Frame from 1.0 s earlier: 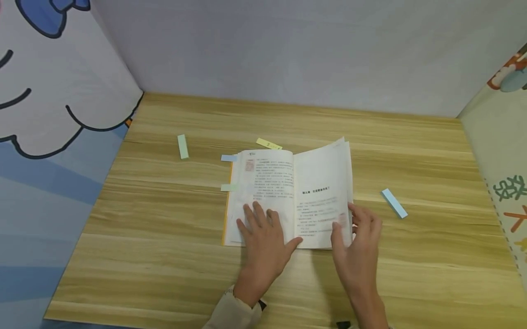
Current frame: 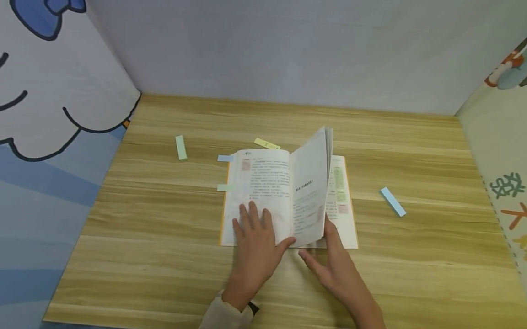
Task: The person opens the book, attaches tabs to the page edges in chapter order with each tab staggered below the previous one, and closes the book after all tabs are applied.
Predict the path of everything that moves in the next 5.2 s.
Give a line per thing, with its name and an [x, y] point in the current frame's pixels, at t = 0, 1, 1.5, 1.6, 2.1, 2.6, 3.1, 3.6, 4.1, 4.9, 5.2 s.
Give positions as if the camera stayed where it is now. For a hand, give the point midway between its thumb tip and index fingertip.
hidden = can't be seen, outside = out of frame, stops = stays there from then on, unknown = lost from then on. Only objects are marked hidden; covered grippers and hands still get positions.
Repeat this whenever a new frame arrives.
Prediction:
left hand: [276, 221] [230, 221] [221, 217] [219, 213] [239, 198] [267, 185] [282, 184] [294, 180] stops
right hand: [303, 228] [286, 230] [281, 233] [281, 231] [281, 234] [282, 236] [282, 237] [282, 238] [298, 232] [337, 219] [338, 220]

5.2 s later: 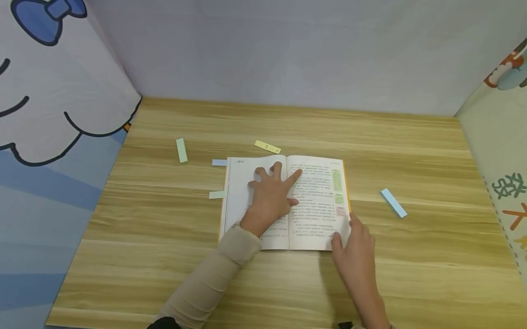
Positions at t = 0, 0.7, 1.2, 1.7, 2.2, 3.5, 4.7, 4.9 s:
left hand: [295, 182] [295, 183] [295, 182] [295, 182] [294, 182] [293, 182] [288, 188] [287, 191]
right hand: [337, 221] [333, 231] [333, 231] [336, 229] [342, 225] [343, 226] [302, 235] [301, 235]

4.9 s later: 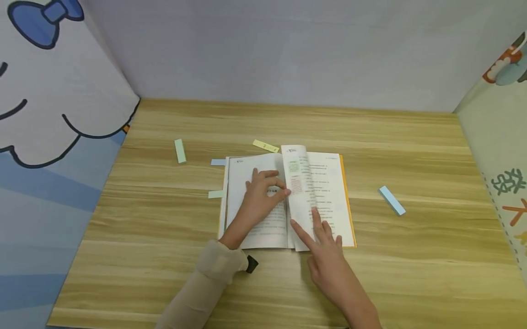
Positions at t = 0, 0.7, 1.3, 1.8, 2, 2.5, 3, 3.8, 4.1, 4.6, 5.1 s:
left hand: [285, 189] [275, 188] [282, 185] [283, 185] [288, 186] [303, 190] [304, 190] [289, 189] [263, 191] [237, 198] [286, 224]
right hand: [298, 233] [309, 226] [296, 211] [292, 217] [294, 212] [307, 204] [311, 204] [326, 204] [329, 213] [330, 219] [328, 222]

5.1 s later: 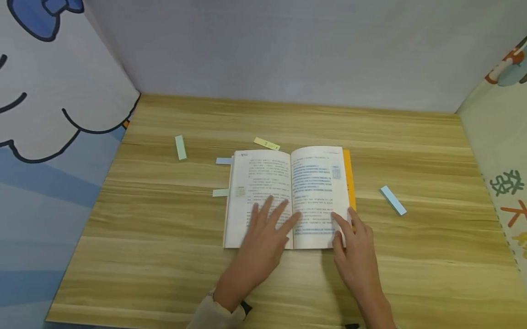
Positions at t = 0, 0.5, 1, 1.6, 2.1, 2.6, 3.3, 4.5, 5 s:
left hand: [287, 222] [309, 233] [309, 234] [309, 235] [311, 231] [317, 224] [315, 223] [254, 222] [229, 226]
right hand: [329, 221] [340, 218] [342, 216] [341, 217] [338, 216] [329, 217] [327, 223] [299, 218] [282, 220]

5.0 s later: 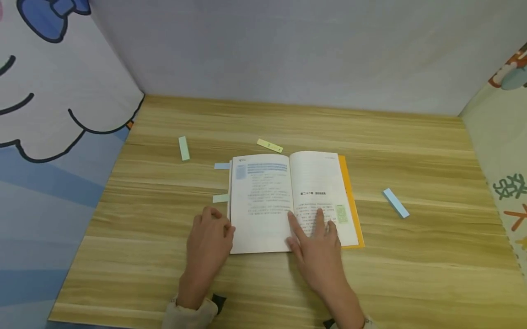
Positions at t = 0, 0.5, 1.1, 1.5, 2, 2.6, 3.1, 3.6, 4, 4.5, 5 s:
yellow sticky tab pad: [270, 145] [270, 145] [270, 145] [270, 145] [270, 145] [270, 145] [269, 144] [270, 145] [284, 143] [289, 143] [302, 141]
yellow sticky tab with writing: [270, 145] [270, 145] [270, 145] [270, 145] [270, 145] [270, 145] [269, 145] [270, 145] [284, 143] [289, 142] [305, 137]
left hand: [232, 227] [255, 201] [288, 191] [296, 194] [298, 197] stops
right hand: [285, 221] [280, 224] [281, 224] [294, 224] [310, 190] [284, 149] [268, 150] [270, 147] [284, 145] [289, 143] [303, 135]

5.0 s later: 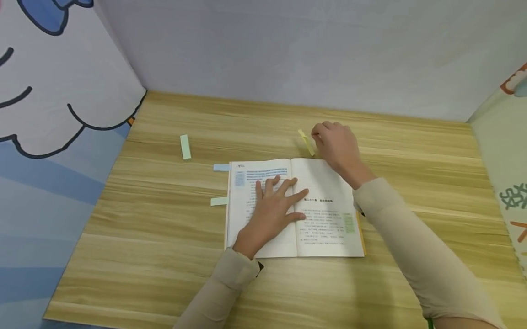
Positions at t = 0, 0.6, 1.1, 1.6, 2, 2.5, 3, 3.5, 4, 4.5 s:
yellow sticky tab pad: [306, 143] [320, 176] [315, 181] [314, 184] stops
yellow sticky tab with writing: [310, 139] [322, 171] [317, 179] [316, 177] [318, 177] [324, 175] [335, 183] [339, 200] [365, 229] [368, 240]
right hand: [307, 137] [318, 171] [311, 182] [308, 182] [313, 181] [322, 175] [330, 181] [337, 197] [352, 220] [357, 231]

